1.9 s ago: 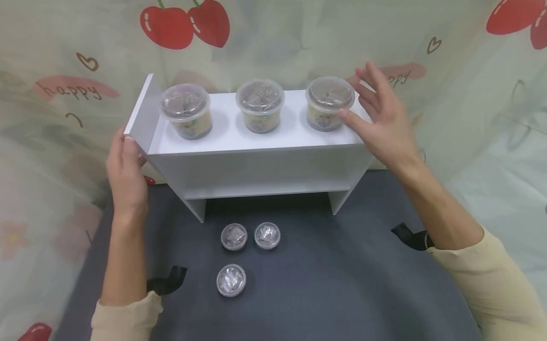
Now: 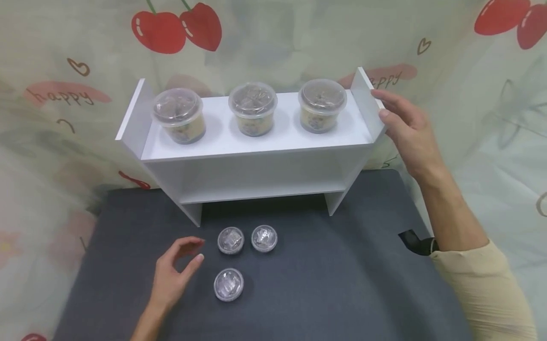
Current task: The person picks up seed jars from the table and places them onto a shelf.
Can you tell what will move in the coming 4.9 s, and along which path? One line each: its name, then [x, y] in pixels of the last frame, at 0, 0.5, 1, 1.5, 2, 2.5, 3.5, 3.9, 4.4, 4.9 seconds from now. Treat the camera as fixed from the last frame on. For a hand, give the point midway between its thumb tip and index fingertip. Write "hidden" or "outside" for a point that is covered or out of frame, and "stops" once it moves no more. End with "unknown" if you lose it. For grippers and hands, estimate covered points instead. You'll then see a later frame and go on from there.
small seed jar with red label: [228, 284] [228, 284] [228, 284] [231, 284] [230, 284] [231, 281] [230, 276] [228, 269] [228, 258] [228, 243]
left hand: [205, 245] [217, 258] [227, 271] [234, 279] [235, 280] [235, 276] [236, 270] [232, 263] [230, 253] [227, 239]

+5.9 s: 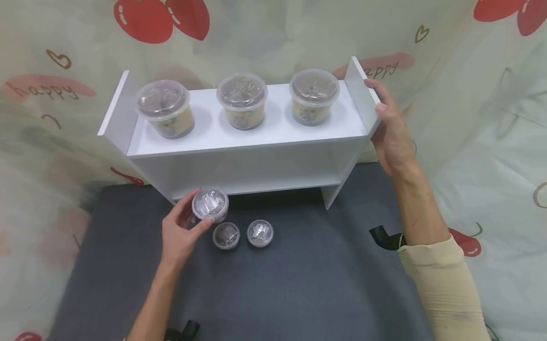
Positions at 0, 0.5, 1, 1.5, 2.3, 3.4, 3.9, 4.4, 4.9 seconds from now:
small seed jar with red label: [210, 206] [207, 191] [202, 182] [198, 177] stops
left hand: [208, 204] [205, 188] [199, 179] [196, 175] [191, 175] [199, 213] [211, 223] [222, 230] [227, 233]

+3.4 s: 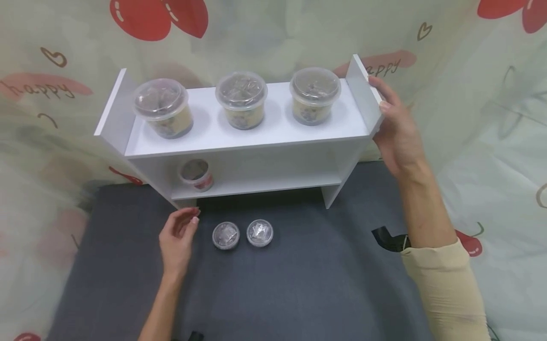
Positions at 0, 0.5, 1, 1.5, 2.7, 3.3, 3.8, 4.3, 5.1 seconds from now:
small seed jar with red label: [226, 236] [226, 236] [226, 236] [226, 237] [227, 236] [225, 235] [226, 233] [228, 224] [231, 210]
left hand: [198, 212] [210, 222] [222, 230] [227, 233] [228, 232] [226, 230] [226, 228] [228, 220] [228, 208]

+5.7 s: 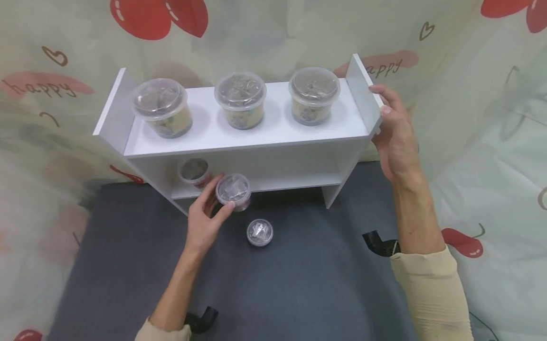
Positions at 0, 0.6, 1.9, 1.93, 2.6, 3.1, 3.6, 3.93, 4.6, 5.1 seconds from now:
small seed jar with red label: [233, 192] [239, 176] [244, 170] stops
left hand: [230, 189] [235, 172] [241, 166] [241, 166] [236, 177] [233, 192] [236, 209] [241, 218] [251, 229] [255, 231]

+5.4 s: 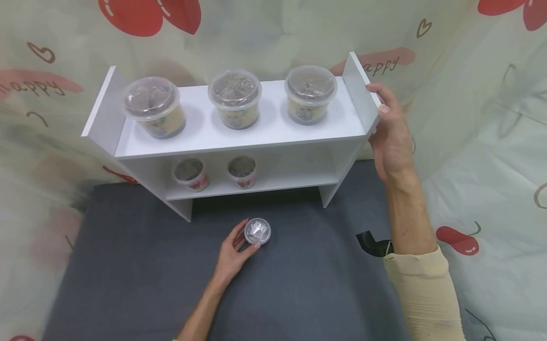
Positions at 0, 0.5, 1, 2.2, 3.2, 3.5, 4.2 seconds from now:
small seed jar with red label: [257, 232] [259, 230] [262, 232] [277, 215] [291, 192] [295, 182] [298, 172]
left hand: [254, 230] [257, 228] [260, 228] [273, 212] [285, 189] [288, 179] [293, 167]

